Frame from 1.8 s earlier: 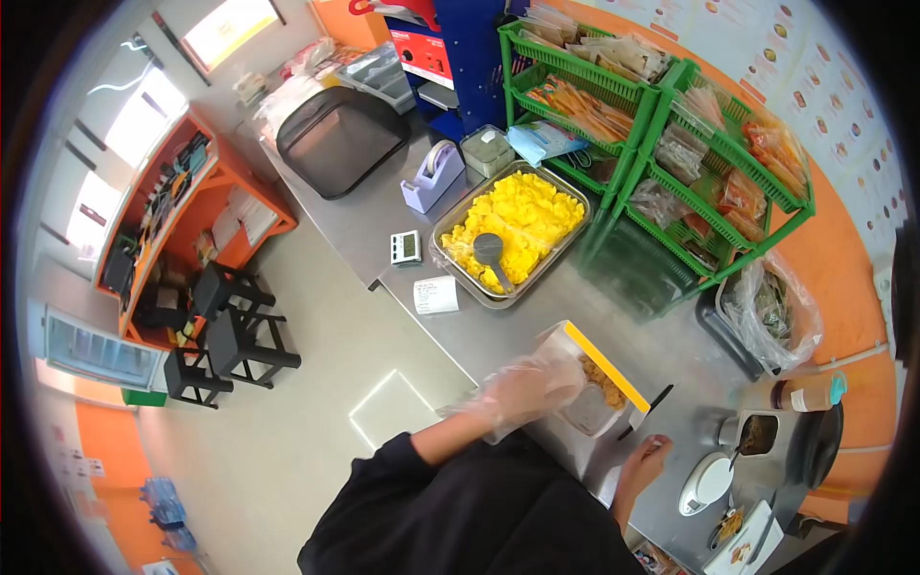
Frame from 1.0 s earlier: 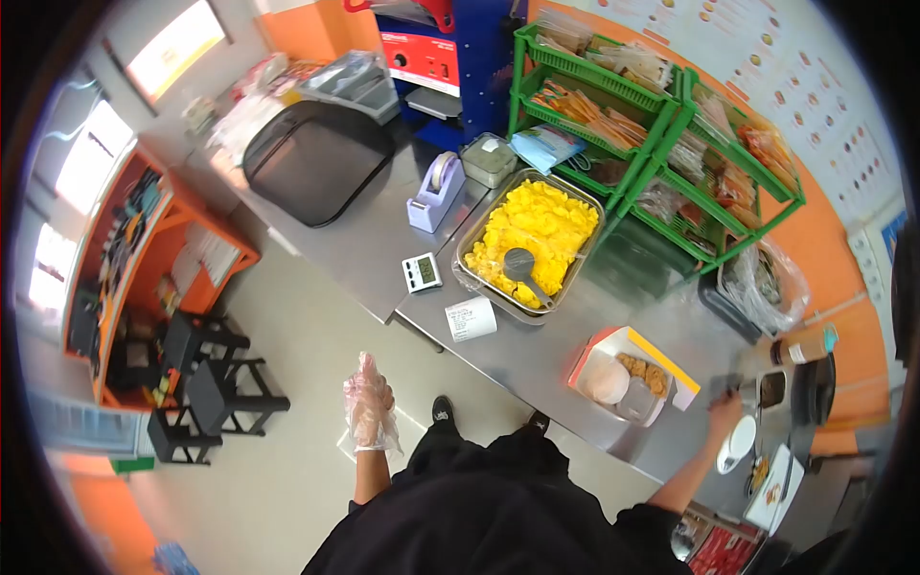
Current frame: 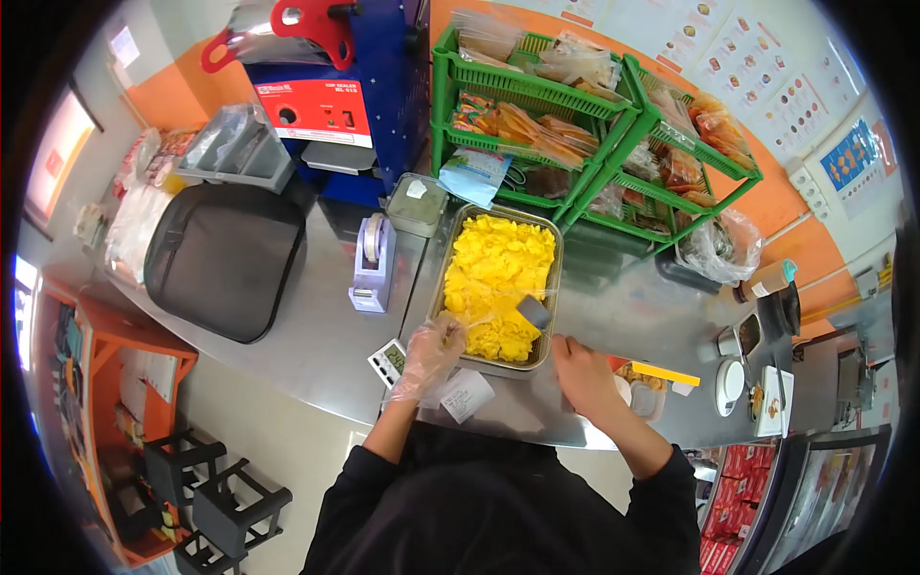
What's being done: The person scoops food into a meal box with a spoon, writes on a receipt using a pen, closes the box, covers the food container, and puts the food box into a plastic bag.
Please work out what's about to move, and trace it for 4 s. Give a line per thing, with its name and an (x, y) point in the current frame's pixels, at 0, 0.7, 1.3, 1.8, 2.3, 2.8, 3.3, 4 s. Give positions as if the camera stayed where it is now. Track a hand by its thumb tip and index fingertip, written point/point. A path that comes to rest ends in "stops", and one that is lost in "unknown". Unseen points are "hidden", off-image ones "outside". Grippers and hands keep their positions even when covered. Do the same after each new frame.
grey serving spoon: (536, 315) (522, 346) (504, 350) (523, 355) (531, 376) (627, 419) (625, 398) (603, 401)
left hand: (461, 331)/(453, 327) (463, 334)/(457, 330) (469, 342)/(468, 338) (505, 342)/(500, 321) (524, 357)/(519, 340) (616, 416)/(615, 408) (594, 410)/(594, 401) (490, 339)/(479, 321)
right hand: (558, 361)/(557, 346) (512, 372)/(515, 375) (513, 361)/(501, 366) (538, 365)/(523, 363) (555, 384)/(538, 381) (629, 444)/(618, 436) (615, 430)/(627, 414) (612, 433)/(606, 425)

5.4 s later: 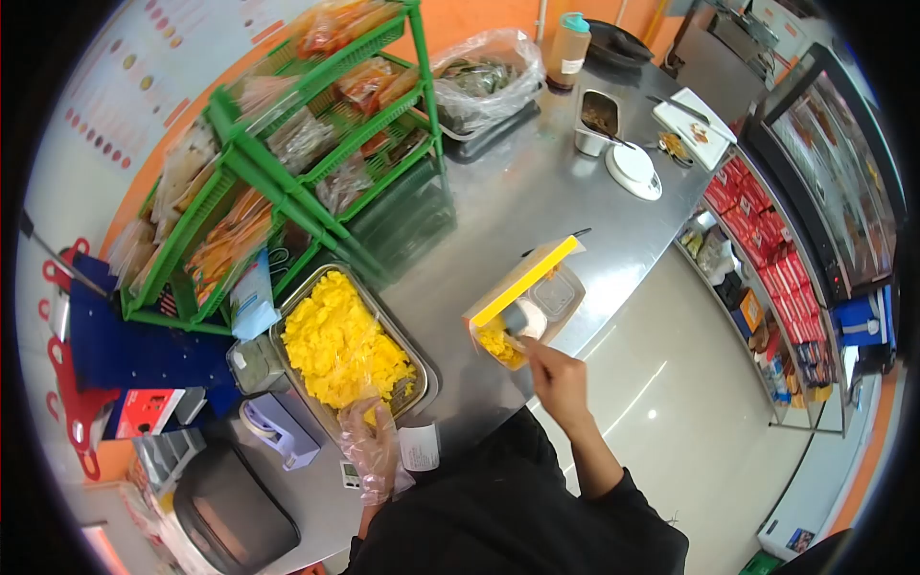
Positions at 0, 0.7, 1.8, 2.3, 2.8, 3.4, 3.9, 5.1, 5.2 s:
grey serving spoon: (513, 323) (424, 403) (342, 440) stops
clear plastic wrap: (345, 345) (341, 345) (344, 342) (344, 338) (346, 344) (344, 356) (353, 354) (372, 357) (372, 354)
left hand: (380, 410)/(373, 401) (370, 409)/(346, 402) (363, 438)/(341, 427) (377, 423)/(365, 416) (324, 433)/(310, 428) (355, 440)/(330, 427) (371, 447)/(348, 428) (378, 467)/(375, 458) (380, 463)/(377, 454)
right hand: (531, 352)/(526, 338) (476, 397)/(470, 393) (326, 379)/(324, 373) (325, 380)/(319, 371) (328, 385)/(322, 377) (404, 386)/(407, 378) (414, 382)/(435, 372) (448, 406)/(451, 405) (448, 403)/(449, 401)

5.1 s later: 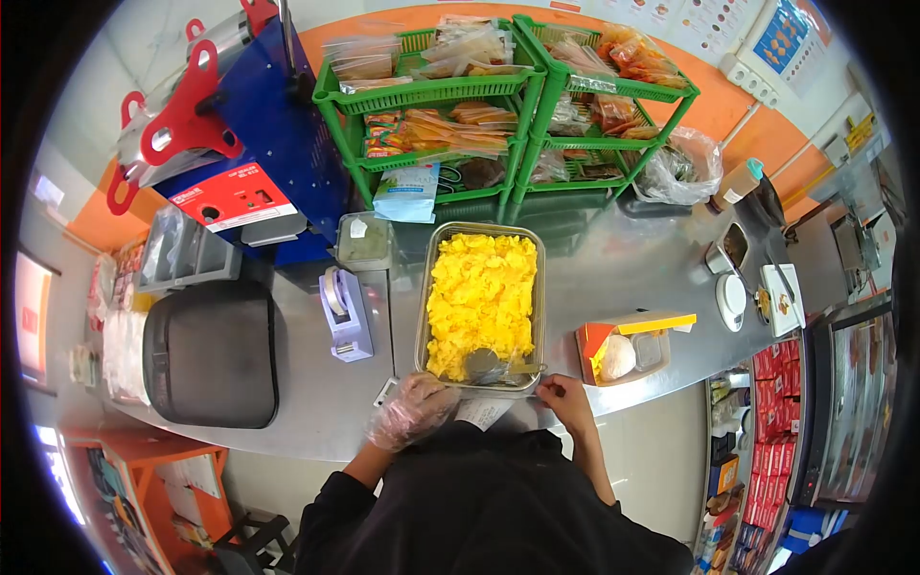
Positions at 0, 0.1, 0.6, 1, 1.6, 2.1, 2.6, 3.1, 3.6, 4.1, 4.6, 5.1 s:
clear plastic wrap: (482, 310) (481, 309) (483, 291) (481, 291) (480, 291) (483, 292) (484, 292) (482, 278) stops
metal tray of scrambled eggs: (482, 308) (481, 306) (481, 289) (481, 289) (481, 289) (482, 292) (483, 293) (481, 278) stops
left hand: (442, 405)/(453, 394) (443, 403)/(453, 393) (452, 384)/(462, 376) (458, 380)/(461, 377) (454, 385)/(459, 379) (446, 388)/(457, 381) (447, 388)/(449, 386) (455, 374)/(464, 369) (468, 387)/(469, 382) (361, 388)/(386, 348) (616, 429)/(589, 390) (661, 402)/(670, 373)
right hand: (535, 387)/(535, 388) (535, 385)/(534, 384) (553, 350)/(552, 352) (545, 344)/(547, 335) (547, 357)/(550, 361) (538, 350)/(537, 344) (545, 357)/(544, 356) (541, 342)/(537, 349) (543, 348)/(527, 360) (507, 459)/(505, 458) (576, 470)/(579, 417) (644, 263)/(640, 194)

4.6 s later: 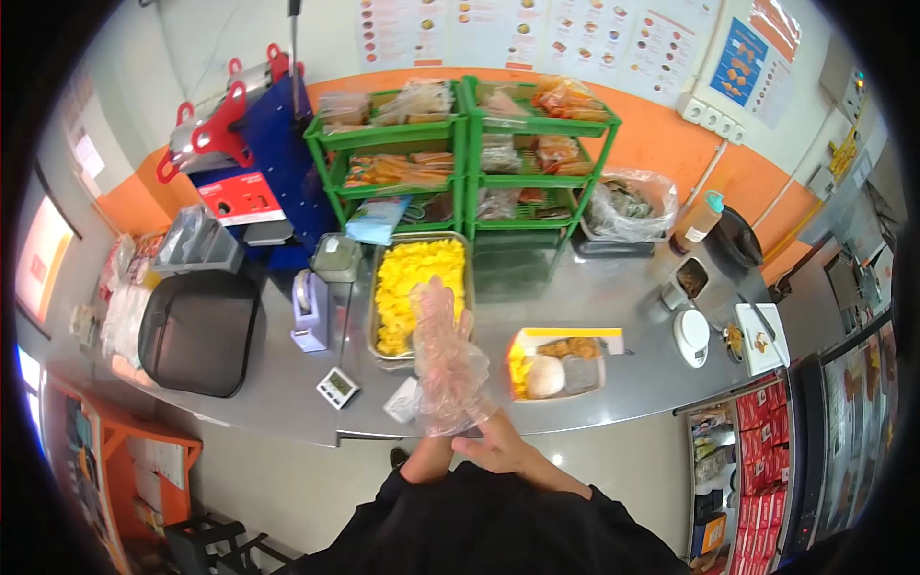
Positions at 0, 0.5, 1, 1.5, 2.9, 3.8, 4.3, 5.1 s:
black pen: hidden hidden hidden (612, 345) (635, 319) (654, 338) (659, 326) (641, 334)
white paper receipt: (404, 401) (404, 401) (404, 398) (476, 407) (640, 350) (618, 346) stops
left hand: (468, 382)/(432, 331) (564, 401)/(566, 365) (396, 405)/(368, 408) (481, 427)/(475, 404) (645, 356)/(643, 331) (625, 363)/(616, 331) stops
right hand: (449, 439)/(448, 379) (525, 255)/(523, 199) (515, 222)/(514, 206) (619, 362)/(620, 344) (641, 330)/(644, 319) (631, 344)/(630, 342) (642, 338)/(653, 311) (654, 329)/(640, 321)

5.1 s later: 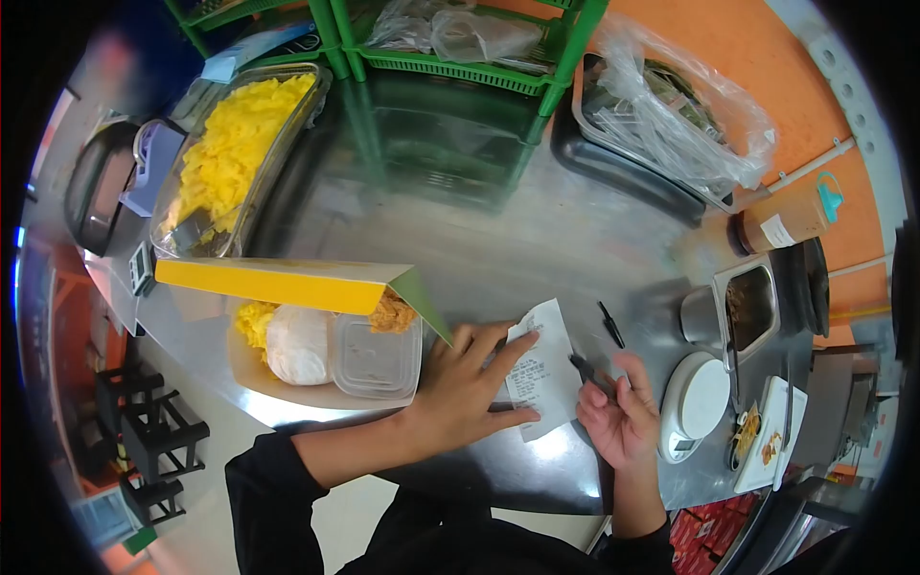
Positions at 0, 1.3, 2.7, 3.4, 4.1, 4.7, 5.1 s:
black pen: (592, 379) (601, 392) (587, 398) (599, 395) (626, 383) (550, 344) (550, 363)
left hand: (533, 414)/(532, 337) (530, 417)/(533, 338) (529, 415)/(537, 340) (529, 419)/(537, 340) (532, 419)/(534, 340) (529, 416)/(537, 334) (512, 508)/(530, 476)
right hand: (626, 386)/(607, 349) (544, 388)/(546, 370) (531, 395)/(535, 380) (545, 390)/(546, 380) (574, 374)/(580, 363) (546, 385)/(574, 402) (634, 362)/(613, 397)

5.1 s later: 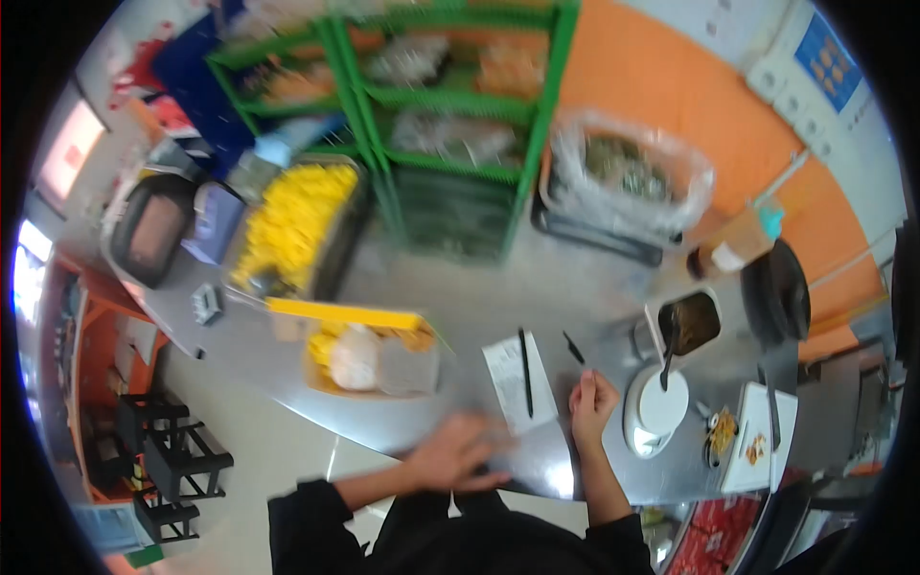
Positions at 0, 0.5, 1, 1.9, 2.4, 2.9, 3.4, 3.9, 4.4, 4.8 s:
black pen: (526, 374) (526, 374) (526, 374) (526, 374) (526, 374) (526, 374) (526, 374) (527, 371) (570, 389) (557, 388)
small clear zip sachet: hidden hidden (235, 27) (189, 77) (286, 407) (355, 346) stops
left hand: (500, 473)/(508, 442) (242, 421)/(245, 423) (216, 341)/(223, 345) (208, 336)/(217, 334) (263, 415)/(277, 389) (263, 376)/(276, 355) (308, 429)/(322, 415) (503, 414)/(498, 365) (515, 421)/(500, 363) (517, 422)/(502, 362)
right hand: (585, 370)/(574, 397) (431, 143)/(445, 155) (230, 39)/(229, 39) (167, 75)/(176, 66) (244, 415)/(240, 398) (342, 343)/(334, 331) (531, 408)/(534, 407) (527, 403)/(541, 404) (533, 387)/(537, 379) (524, 391)/(525, 384)

